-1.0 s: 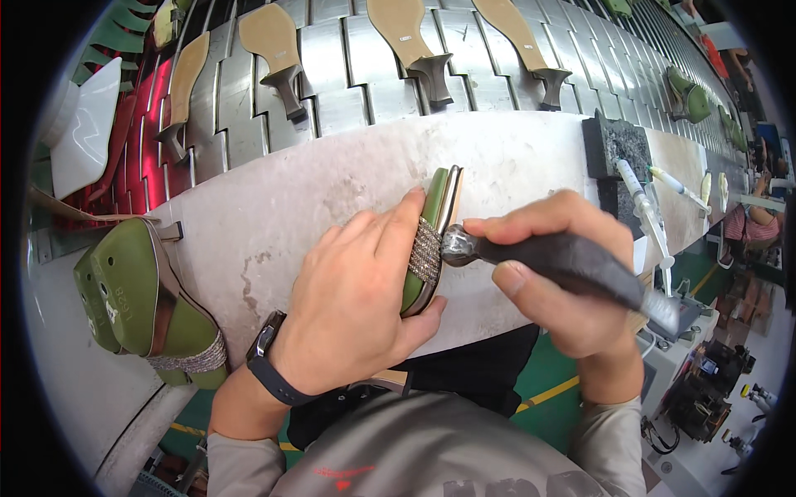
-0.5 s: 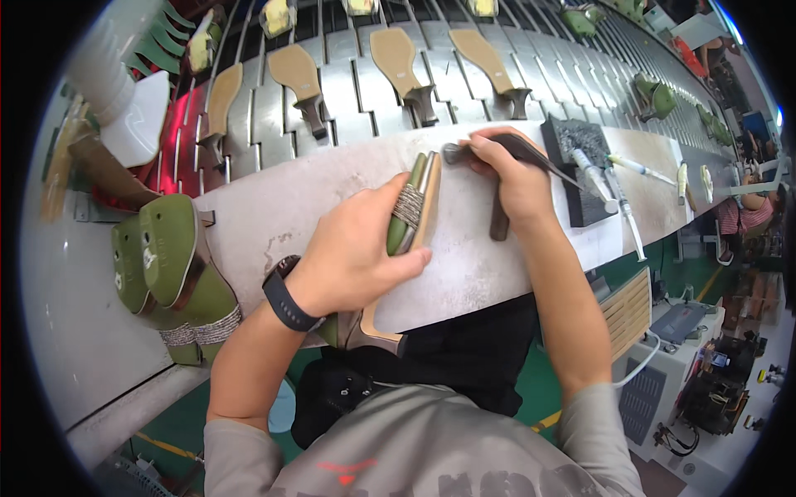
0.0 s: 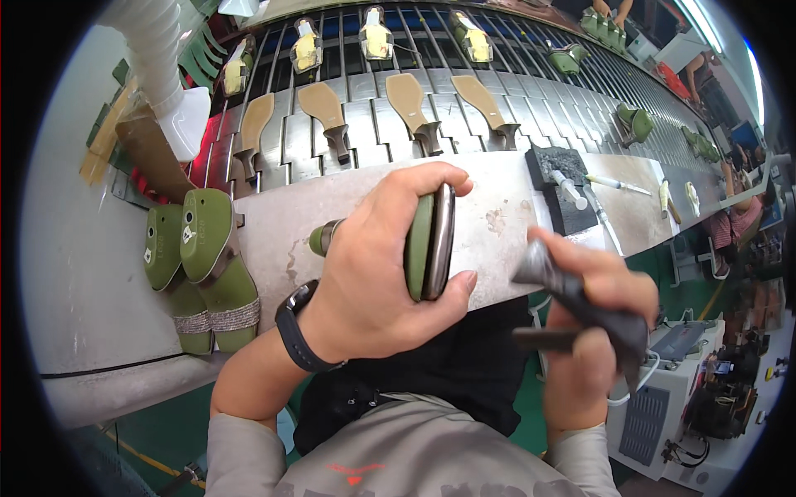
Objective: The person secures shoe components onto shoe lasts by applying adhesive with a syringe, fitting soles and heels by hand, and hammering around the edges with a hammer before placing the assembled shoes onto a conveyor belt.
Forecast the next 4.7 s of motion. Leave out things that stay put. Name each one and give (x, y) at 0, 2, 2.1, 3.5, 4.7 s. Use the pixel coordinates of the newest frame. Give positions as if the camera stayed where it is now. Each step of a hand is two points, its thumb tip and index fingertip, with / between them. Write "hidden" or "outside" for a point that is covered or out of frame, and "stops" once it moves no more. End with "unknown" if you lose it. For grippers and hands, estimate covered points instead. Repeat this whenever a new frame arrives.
dark cobbler's hammer: (587, 311) (462, 365) (461, 368) (464, 297) (432, 202)
heeled sandal on green last: (404, 242) (353, 267) (352, 268) (359, 264) (354, 269)
left hand: (460, 271)/(456, 173) (390, 336)/(389, 319) (390, 337)/(389, 320) (402, 347)/(401, 329) (400, 346)/(397, 332)
right hand: (546, 319)/(562, 264) (422, 364)/(413, 337) (421, 366)/(412, 339) (429, 314)/(423, 292) (396, 242)/(393, 237)

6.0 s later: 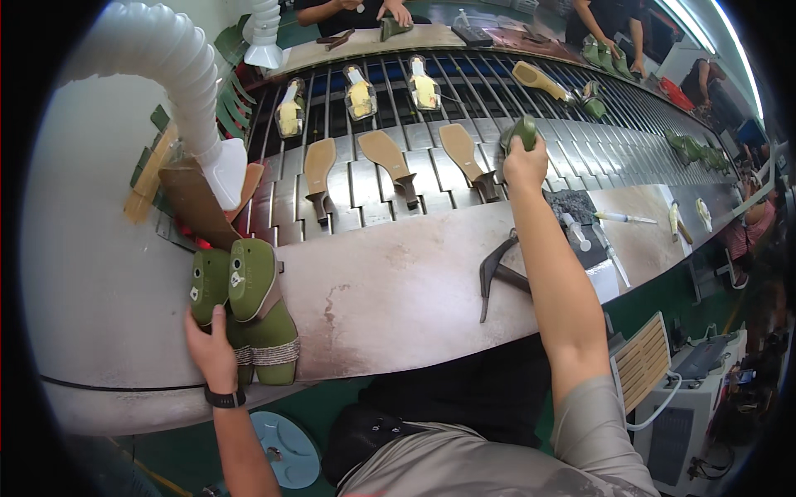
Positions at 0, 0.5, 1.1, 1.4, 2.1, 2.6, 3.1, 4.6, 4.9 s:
dark cobbler's hammer: (496, 267) (494, 271) (512, 411) (478, 408) (470, 386) (484, 283) (486, 277) (487, 306) (489, 409)
heeled sandal on green last: (520, 137) (531, 156) stops
heeled sandal on green last: (209, 298) (175, 314) (405, 400) (408, 400) (407, 394) (403, 395) (473, 172) (514, 136) (514, 136)
heeled sandal on green last: (262, 308) (262, 308) (262, 308) (262, 308) (262, 308) (262, 308) (262, 308) (306, 329) (395, 377)
left hand: (210, 308)/(191, 298) (188, 324)/(169, 307) (382, 384)/(412, 378) (386, 386)/(411, 378) (387, 382)/(411, 368) (388, 389)/(405, 370) (489, 142)/(473, 127) (292, 315)/(300, 299) (379, 374)/(392, 353)
right hand: (514, 135)/(529, 129) (513, 275)/(513, 248) (505, 418)/(516, 388) (459, 424)/(463, 397) (455, 402)/(454, 380) (509, 283)/(497, 257) (498, 285)/(490, 260) (501, 315)/(493, 285) (461, 408)/(479, 378)

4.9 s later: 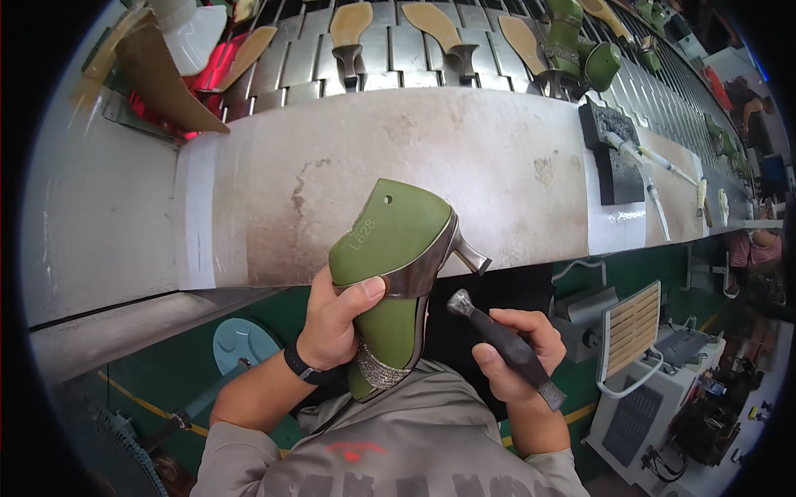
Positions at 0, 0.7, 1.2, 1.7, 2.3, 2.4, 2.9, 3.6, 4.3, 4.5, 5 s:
dark cobbler's hammer: (505, 345) (496, 319) (500, 319) (536, 202) (517, 182) (518, 182) (505, 181) stops
heeled sandal on green last: (392, 283) (393, 281) (398, 281) (390, 277) (287, 30) (295, 44) (304, 43) stops
soleless sandal upper on green last: outside outside outside outside outside outside outside outside (345, 158) (339, 157) (336, 156)
tan sole with heel: (527, 52) (527, 52) (527, 52) (527, 52) (527, 52) (527, 52) (527, 52) (527, 52) (527, 52) (549, 52) (542, 49)
left hand: (373, 277)/(393, 250) (376, 280)/(396, 249) (387, 285)/(399, 254) (372, 264)/(399, 252) (299, 1)/(289, 4) (309, 16)/(294, 15) (412, 164)/(417, 120) (414, 167)/(414, 130) (362, 207)/(346, 155) (364, 202)/(349, 149) (386, 192)/(360, 135)
right hand: (468, 336)/(496, 301) (470, 334)/(489, 290) (467, 329)/(484, 292) (536, 202)/(542, 171) (535, 199)/(531, 163) (535, 200)/(533, 166) (517, 23)/(525, 18) outside (548, 87)/(557, 82) (569, 66)/(570, 66) (574, 90)/(572, 86)

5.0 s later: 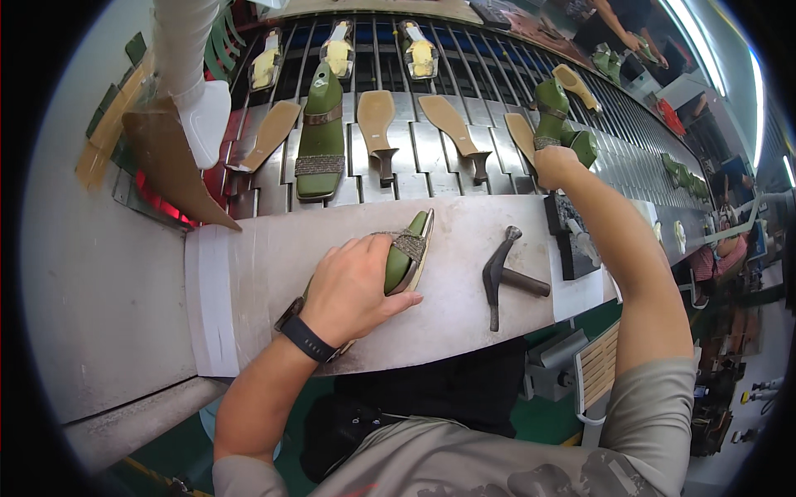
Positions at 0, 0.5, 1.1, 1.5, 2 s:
soleless sandal upper on green last: (388, 271) (366, 233) (353, 245) (386, 337) (428, 458)
tan sole with heel: (524, 140) (526, 150) (400, 254) (391, 228) (391, 228)
left hand: (415, 291)/(390, 242) (365, 200)/(367, 185) (358, 195)/(354, 182) (394, 353)/(403, 294) (411, 496)/(431, 442)
right hand: (547, 174)/(546, 169) (552, 169)/(548, 157) (417, 276)/(419, 292) (457, 326)/(462, 296) (440, 424)/(428, 409)

